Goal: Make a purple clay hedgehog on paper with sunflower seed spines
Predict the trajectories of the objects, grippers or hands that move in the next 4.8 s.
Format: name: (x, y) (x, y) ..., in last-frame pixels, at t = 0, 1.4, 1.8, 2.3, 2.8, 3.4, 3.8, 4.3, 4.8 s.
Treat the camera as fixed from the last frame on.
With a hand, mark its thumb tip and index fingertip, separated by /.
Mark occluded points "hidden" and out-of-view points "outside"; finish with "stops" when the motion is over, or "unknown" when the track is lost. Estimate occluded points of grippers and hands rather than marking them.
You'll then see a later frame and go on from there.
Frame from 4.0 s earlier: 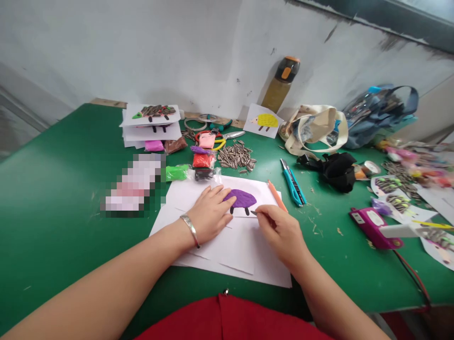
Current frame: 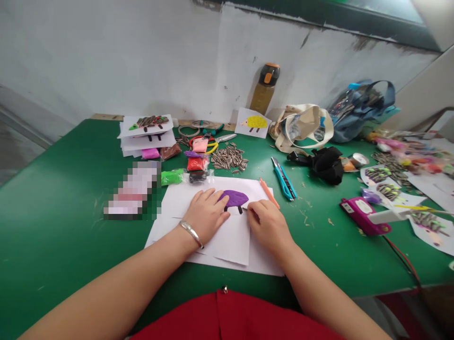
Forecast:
sunflower seed: (245, 209) (233, 209) (232, 210) (232, 210) (229, 212) (228, 212) (228, 213) stops
left hand: (228, 212)/(229, 199) (220, 216)/(227, 206) (221, 222)/(228, 207) stops
right hand: (251, 209)/(247, 213) (239, 211)/(236, 217) (236, 212)/(235, 218) (235, 213)/(233, 217) (233, 213)/(231, 221) (233, 214)/(229, 220) (234, 215)/(230, 220) (234, 217)/(230, 222) (235, 218)/(230, 225)

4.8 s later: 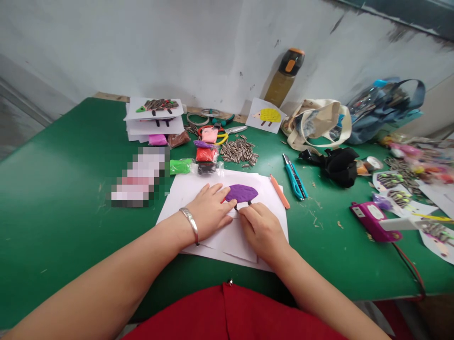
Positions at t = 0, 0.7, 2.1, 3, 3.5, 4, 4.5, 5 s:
sunflower seed: (238, 212) (238, 209) (259, 201) (258, 201) (255, 204) stops
right hand: (245, 213)/(239, 220) (243, 212)/(237, 214) (265, 204)/(261, 206) (263, 204)/(258, 206) (259, 207)/(255, 212) stops

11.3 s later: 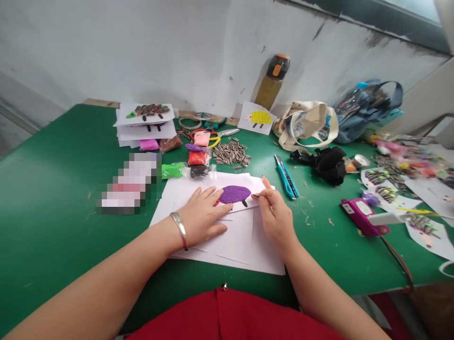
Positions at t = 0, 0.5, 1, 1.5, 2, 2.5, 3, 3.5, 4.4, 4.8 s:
sunflower seed: (255, 195) (250, 185) (243, 182) hidden hidden hidden hidden hidden hidden hidden
left hand: (224, 227)/(233, 208) (220, 201)/(225, 193) (220, 200)/(222, 197) (219, 215)/(224, 195) (221, 216)/(223, 199) (220, 216)/(223, 198) (218, 216)/(225, 196) (215, 217)/(224, 194) (213, 212)/(223, 195) (212, 213)/(222, 194)
right hand: (262, 198)/(255, 198) (255, 185)/(252, 189) (249, 183)/(245, 186) (242, 191)/(234, 191) (231, 206)/(222, 210) (235, 209)/(225, 211) (236, 206)/(225, 206) (239, 205)/(229, 209) (234, 208)/(224, 212) (235, 208)/(225, 211)

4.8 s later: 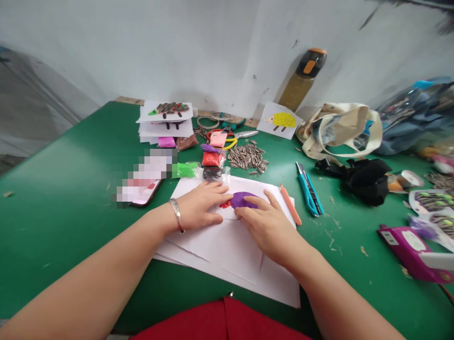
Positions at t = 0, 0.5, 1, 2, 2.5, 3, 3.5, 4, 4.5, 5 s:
left hand: (222, 219)/(234, 199) (222, 220)/(237, 200) (225, 220)/(236, 200) (225, 220)/(235, 200) (225, 220)/(235, 201) (226, 220)/(235, 202) (225, 219)/(236, 201) (227, 220)/(236, 198) (229, 222)/(238, 198) (233, 216)/(237, 200)
right hand: (247, 218)/(235, 219) (248, 221)/(237, 224) (250, 218)/(239, 221) (249, 225)/(235, 228) (247, 221)/(234, 222) (246, 218)/(234, 220) (250, 205)/(239, 206) (263, 195)/(254, 194) (264, 197)/(256, 201) (257, 198)/(250, 199)

